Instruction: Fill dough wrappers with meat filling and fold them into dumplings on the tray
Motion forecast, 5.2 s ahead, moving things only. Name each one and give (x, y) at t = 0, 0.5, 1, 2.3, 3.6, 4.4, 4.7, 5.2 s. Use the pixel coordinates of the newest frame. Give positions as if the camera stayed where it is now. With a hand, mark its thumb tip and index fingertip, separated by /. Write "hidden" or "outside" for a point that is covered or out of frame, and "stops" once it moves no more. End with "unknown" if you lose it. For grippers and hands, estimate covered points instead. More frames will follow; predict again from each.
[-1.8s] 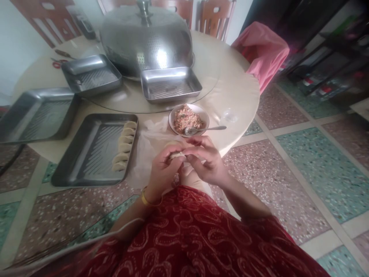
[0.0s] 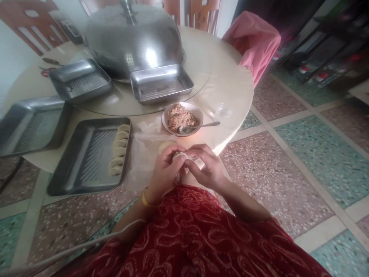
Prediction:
folded dumpling: (187, 158) (192, 159) (196, 160) (213, 169) stops
left hand: (186, 156)/(184, 153) (185, 155)/(187, 154) (193, 155)/(194, 157) (218, 170)/(218, 166) (213, 169)/(215, 166) (213, 166)/(214, 161) (209, 167)/(212, 161) (209, 167)/(208, 163)
right hand: (188, 160)/(185, 156) (188, 161)/(191, 152) (221, 152)/(202, 134) (220, 142)/(201, 140) (223, 145)/(203, 140) (224, 147)/(205, 140) (223, 147)/(206, 139) (225, 147)/(210, 138)

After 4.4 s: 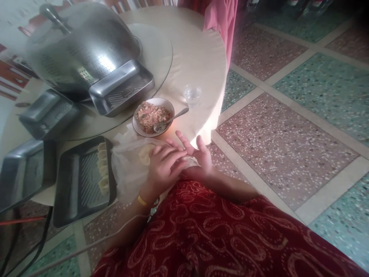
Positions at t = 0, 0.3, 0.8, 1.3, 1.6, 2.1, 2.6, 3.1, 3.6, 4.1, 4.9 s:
folded dumpling: (191, 161) (190, 161) (190, 161) (188, 159) (189, 156) (190, 159) (188, 161) (186, 165) (187, 171) (187, 178) (164, 182)
left hand: (187, 160)/(188, 154) (185, 161)/(187, 154) (184, 161)/(183, 158) (181, 158)/(180, 160) (182, 160)/(178, 158) (186, 163)/(182, 160) (185, 165)/(180, 159) (181, 168)/(180, 164) (182, 172)/(184, 168) (183, 180)/(185, 172) (162, 187)/(158, 177)
right hand: (198, 134)/(176, 134) (197, 134)/(177, 132) (200, 134)/(180, 130) (204, 133)/(183, 127) (207, 130)/(187, 122) (211, 133)/(192, 124) (204, 135)/(184, 131) (196, 137)/(175, 136) (186, 142)/(168, 147) (180, 149)/(162, 153) (166, 150)/(148, 155)

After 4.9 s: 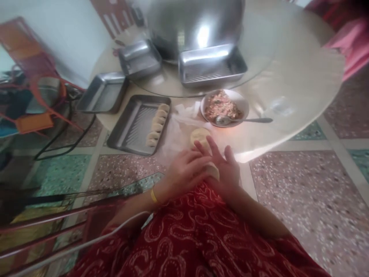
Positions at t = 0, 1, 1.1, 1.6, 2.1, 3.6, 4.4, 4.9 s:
folded dumpling: (212, 170) (148, 148) (148, 150) (148, 152) (144, 149) stops
round dough wrapper: (199, 137) (199, 137) (199, 137) (199, 137) (199, 137) (203, 137) (200, 138) (204, 129)
left hand: (209, 172)/(211, 161) (146, 152)/(150, 149) (148, 153)/(152, 151) (149, 152)/(154, 152) (135, 144)/(140, 142) (203, 140)/(198, 142) (199, 130)/(198, 134) (206, 118)/(204, 124)
right hand: (226, 143)/(207, 137) (231, 139)/(211, 132) (234, 138)/(214, 131) (238, 137)/(220, 129) (252, 136)/(234, 127) (222, 160)/(218, 153) (205, 150)/(202, 141) (213, 126)/(211, 124)

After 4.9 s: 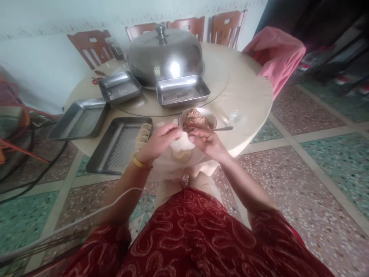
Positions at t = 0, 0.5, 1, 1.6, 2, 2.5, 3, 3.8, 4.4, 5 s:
round dough wrapper: (183, 142) (193, 138) (196, 138) (192, 147) (201, 149) (200, 145) (197, 146) (194, 147) (194, 148) (196, 149)
left hand: (182, 132)/(182, 137) (189, 138)/(190, 140) (183, 139)/(186, 135) (180, 130)/(203, 129) (187, 130)/(214, 131) (189, 132)/(203, 126) (193, 134)/(197, 124) (175, 131)/(194, 122) (175, 131)/(193, 121) (177, 132)/(196, 123)
right hand: (189, 138)/(188, 136) (198, 135)/(197, 133) (201, 133)/(197, 132) (201, 162)/(195, 156) (199, 166)/(196, 159) (198, 158)/(197, 153) (194, 158)/(192, 160) (198, 165)/(193, 162) (198, 166)/(194, 163) (194, 168)/(191, 161)

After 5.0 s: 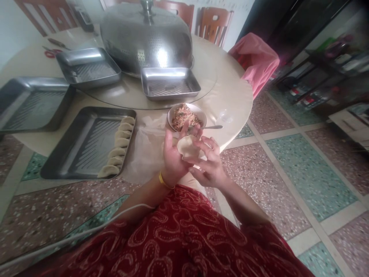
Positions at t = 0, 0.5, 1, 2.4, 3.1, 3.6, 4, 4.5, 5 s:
round dough wrapper: (189, 148) (189, 151) (189, 153) (191, 157) (187, 153) stops
left hand: (169, 129)/(189, 120) (170, 129)/(195, 123) (170, 130)/(196, 126) (182, 142)/(202, 141) (169, 136)/(196, 135) (163, 135)/(189, 133) (163, 134)/(188, 131) (167, 134)/(193, 134) unknown
right hand: (187, 168)/(183, 161) (185, 172)/(183, 152) (200, 150)/(193, 139) (196, 148)/(190, 144) (200, 155)/(191, 146) (200, 168)/(194, 156) (199, 165)/(193, 152) (195, 165)/(191, 148) (185, 165)/(181, 151)

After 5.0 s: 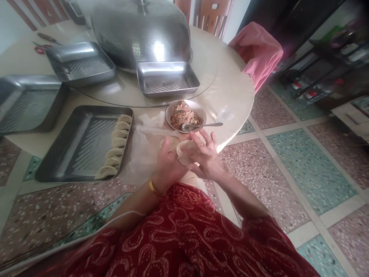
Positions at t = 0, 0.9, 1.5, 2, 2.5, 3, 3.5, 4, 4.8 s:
round dough wrapper: (184, 152) (182, 153) (182, 152) (183, 151) (183, 150) (184, 150) (185, 157) (185, 160) (181, 159)
metal spoon: (201, 125) (201, 125) (201, 125) (201, 125) (201, 125) (201, 125) (202, 125) (207, 118) (200, 126)
right hand: (185, 165)/(180, 150) (181, 167)/(176, 152) (177, 171)/(174, 155) (179, 172)/(175, 157) (180, 177)/(175, 161) (186, 177)/(181, 163) (220, 127)/(215, 122) (216, 123)/(212, 122) (207, 132)/(201, 132)

